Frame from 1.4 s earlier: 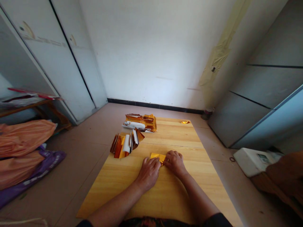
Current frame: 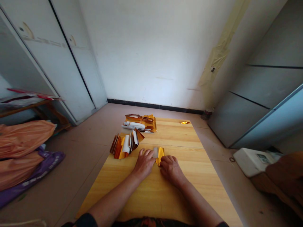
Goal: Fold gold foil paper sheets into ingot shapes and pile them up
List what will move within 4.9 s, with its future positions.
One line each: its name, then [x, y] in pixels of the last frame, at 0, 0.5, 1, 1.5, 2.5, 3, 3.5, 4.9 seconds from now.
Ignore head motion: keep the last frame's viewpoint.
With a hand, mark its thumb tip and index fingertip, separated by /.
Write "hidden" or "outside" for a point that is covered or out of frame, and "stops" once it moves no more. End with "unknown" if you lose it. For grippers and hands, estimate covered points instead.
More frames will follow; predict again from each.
left hand: [154, 160]/[155, 162] [157, 163]/[157, 164] [158, 166]/[157, 166] [157, 163]/[156, 166] [152, 171]/[158, 166] [152, 171]/[159, 163] [154, 171]/[158, 165] [158, 165]/[157, 165]
right hand: [162, 167]/[160, 167] [159, 168]/[158, 168] [159, 165]/[159, 167] [161, 170]/[159, 166] [159, 158]/[160, 161] [158, 158]/[160, 160] [160, 158]/[160, 160] [165, 159]/[162, 159]

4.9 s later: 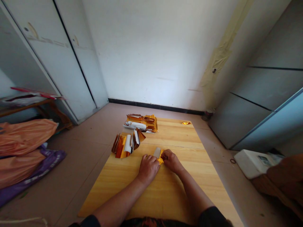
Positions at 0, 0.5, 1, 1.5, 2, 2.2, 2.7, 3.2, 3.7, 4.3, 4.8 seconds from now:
left hand: [159, 165]/[158, 165] [152, 157]/[154, 159] [154, 159]/[154, 161] [154, 162]/[155, 161] [155, 160]/[155, 161] [155, 160]/[155, 161] [155, 161]/[156, 161] [154, 163]/[156, 161] stops
right hand: [166, 160]/[163, 160] [158, 168]/[157, 170] [159, 165]/[159, 168] [160, 163]/[160, 166] [158, 162]/[158, 165] [160, 163]/[160, 167] [163, 162]/[162, 164] [161, 157]/[164, 160] [162, 158]/[164, 159] stops

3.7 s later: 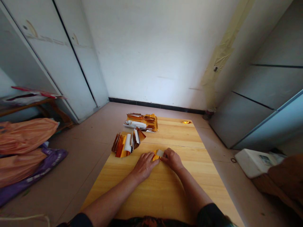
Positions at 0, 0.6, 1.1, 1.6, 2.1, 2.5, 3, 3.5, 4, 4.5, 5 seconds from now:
left hand: [155, 163]/[159, 159] [156, 164]/[159, 160] [157, 163]/[158, 161] [152, 156]/[154, 157] [150, 157]/[154, 160] [152, 161]/[155, 159] [152, 163]/[155, 158] [152, 163]/[154, 159] [152, 164]/[155, 158] [152, 163]/[155, 158] [152, 163]/[153, 162]
right hand: [162, 157]/[164, 158] [165, 157]/[164, 158] [164, 157]/[163, 157] [159, 168]/[156, 168] [159, 166]/[157, 162] [157, 162]/[155, 165] [156, 163]/[154, 164] [155, 159]/[157, 160] [156, 158]/[157, 158] [155, 158]/[157, 158] [160, 158]/[158, 160]

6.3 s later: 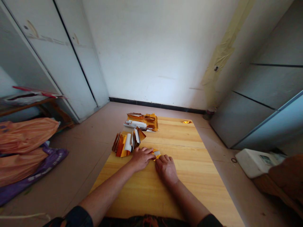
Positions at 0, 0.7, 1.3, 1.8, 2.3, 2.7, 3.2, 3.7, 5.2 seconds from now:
gold foil paper sheet: [156, 155] [155, 154] [156, 153] [157, 151] stops
left hand: [150, 158]/[156, 158] [151, 157]/[152, 157] [152, 156]/[152, 155] [154, 153]/[152, 155] [151, 149]/[154, 148] [151, 149]/[153, 148] [151, 149]/[154, 149] [152, 150]/[156, 150] [152, 152]/[157, 146]
right hand: [157, 162]/[157, 163] [156, 159]/[157, 161] [160, 156]/[160, 156] [161, 153]/[161, 155] [162, 150]/[163, 153] [162, 151]/[163, 152] [162, 150]/[164, 151] [163, 151]/[163, 152] [164, 153]/[163, 152]

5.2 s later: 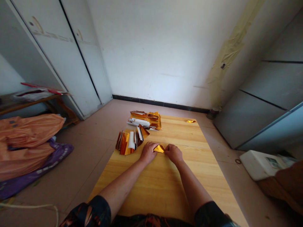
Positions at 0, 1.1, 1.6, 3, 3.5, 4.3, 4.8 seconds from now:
left hand: [155, 151]/[160, 145] [154, 151]/[157, 150] [154, 153]/[158, 152] [155, 150]/[157, 149] stops

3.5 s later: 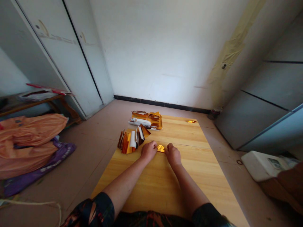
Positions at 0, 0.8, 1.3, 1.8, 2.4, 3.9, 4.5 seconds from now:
left hand: [155, 148]/[157, 147] [155, 149]/[159, 148] [152, 151]/[157, 148] [153, 150]/[157, 149] [151, 151]/[156, 150] [156, 151]/[154, 152] [156, 151]/[163, 151]

